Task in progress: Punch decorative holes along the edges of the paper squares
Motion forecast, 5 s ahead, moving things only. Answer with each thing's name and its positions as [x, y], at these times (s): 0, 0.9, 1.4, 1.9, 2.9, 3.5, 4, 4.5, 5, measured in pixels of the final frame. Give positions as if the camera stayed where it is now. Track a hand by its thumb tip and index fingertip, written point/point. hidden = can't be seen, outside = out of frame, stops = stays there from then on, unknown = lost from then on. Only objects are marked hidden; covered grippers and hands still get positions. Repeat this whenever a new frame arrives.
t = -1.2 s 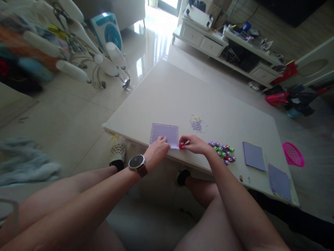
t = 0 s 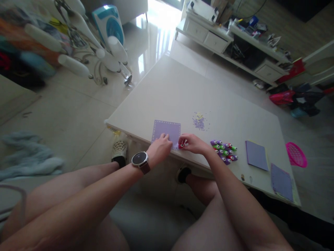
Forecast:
small red craft punch: [182, 145] [181, 144] [180, 146] [181, 147] [181, 147] [187, 143] [194, 140] [193, 145] [193, 145]
left hand: [169, 147]/[170, 149] [168, 147]/[169, 148] [167, 149]/[171, 147] [165, 156]/[182, 143] [167, 154]/[180, 141] [166, 154]/[176, 142] [166, 155]/[175, 143] [167, 155]/[174, 144] [163, 149]/[172, 145]
right hand: [182, 148]/[180, 147] [181, 149]/[179, 147] [179, 147]/[184, 146] [182, 146]/[184, 145] [180, 146]/[183, 144] [188, 144]/[189, 139] [194, 143]/[192, 142] [187, 143]/[189, 141] [198, 131]/[198, 132]

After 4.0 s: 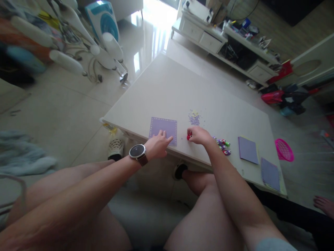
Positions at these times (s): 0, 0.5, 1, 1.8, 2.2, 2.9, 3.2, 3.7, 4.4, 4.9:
purple paper square with punched edges: [163, 130] [163, 130] [163, 130] [171, 124] [204, 103] [280, 176] [273, 175] stops
left hand: [163, 151]/[172, 139] [164, 151]/[171, 140] [160, 145]/[168, 142] [165, 133]/[171, 133] [164, 131]/[159, 118] stops
right hand: [190, 140]/[188, 138] [183, 139]/[186, 138] [194, 128]/[194, 129] [177, 125]/[179, 130] [211, 111]/[213, 112] [285, 182]/[290, 185] [279, 183]/[284, 185] unknown

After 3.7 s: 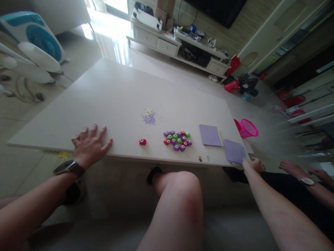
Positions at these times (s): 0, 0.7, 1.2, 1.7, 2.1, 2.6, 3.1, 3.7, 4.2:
stack of colored paper squares: [211, 135] [211, 135] [209, 133] [210, 133] [211, 133] [213, 130] [205, 115] [57, 116] [75, 111]
left hand: [111, 138]/[105, 128] [112, 138]/[105, 128] [113, 139]/[107, 127] [113, 139]/[107, 128] [113, 139]/[107, 127] [113, 139]/[108, 128] [117, 134]/[117, 126] [71, 117]/[84, 109] [88, 111]/[87, 107]

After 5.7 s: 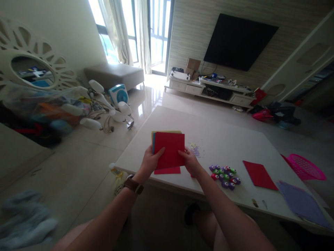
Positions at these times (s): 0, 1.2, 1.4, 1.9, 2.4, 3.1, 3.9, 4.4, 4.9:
stack of colored paper squares: [169, 149] [177, 158] [175, 152] [180, 149] [228, 136] [265, 171] [259, 174] stops
red paper square: [167, 168] [167, 168] [167, 168] [167, 168] [167, 168] [167, 168] [172, 161] [165, 168] [171, 172]
left hand: [166, 147]/[163, 145] [174, 161]/[173, 160] [174, 156]/[172, 155] [177, 152]/[174, 147] [188, 149]/[188, 151] [177, 168]/[179, 167] [174, 168]/[177, 165] [170, 173]/[172, 166] [171, 169]/[173, 163]
right hand: [178, 150]/[178, 146] [183, 161]/[182, 158] [182, 156]/[183, 151] [186, 150]/[188, 146] [232, 145]/[237, 144] [272, 177]/[278, 175] [213, 168]/[212, 167] [197, 177]/[192, 172] [195, 176]/[192, 175]

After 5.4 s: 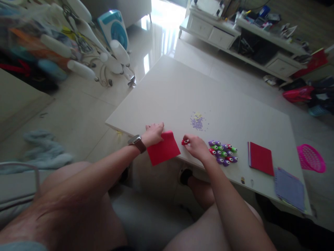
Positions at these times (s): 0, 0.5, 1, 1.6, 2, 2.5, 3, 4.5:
small red craft punch: [185, 142] [182, 135] [183, 135] [182, 136] [182, 136] [182, 136] [182, 135] [180, 138]
left hand: [161, 139]/[163, 130] [170, 133]/[172, 136] [169, 133]/[174, 134] [170, 134]/[174, 134] [169, 133]/[174, 134] [169, 133]/[174, 134] [169, 134]/[174, 134] [172, 138]/[175, 139]
right hand: [187, 144]/[183, 144] [184, 137]/[181, 137] [184, 137]/[181, 136] [184, 138]/[181, 137] [184, 138]/[181, 137] [183, 138]/[180, 137] [184, 138]/[181, 137] [182, 141]/[178, 140]

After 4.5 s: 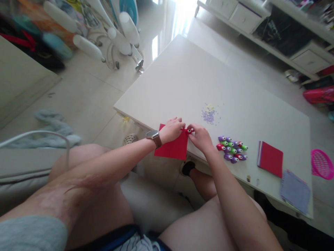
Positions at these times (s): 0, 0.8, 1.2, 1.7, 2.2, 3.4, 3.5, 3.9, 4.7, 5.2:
small red craft punch: [189, 130] [189, 130] [188, 131] [188, 132] [189, 132] [199, 128] [201, 129] hidden hidden hidden
left hand: [180, 129]/[183, 130] [181, 130]/[182, 132] [186, 127]/[183, 131] [189, 128]/[183, 131] [188, 128]/[183, 130] [178, 129]/[180, 131] [178, 130]/[180, 131] [178, 134]/[178, 129] stops
right hand: [190, 133]/[187, 132] [189, 134]/[186, 130] [187, 129]/[192, 130] [187, 130]/[192, 129] [187, 131]/[192, 129] [198, 130]/[198, 129] [201, 132]/[200, 130] [197, 132]/[190, 129] [193, 134]/[185, 126] [194, 129]/[189, 122]

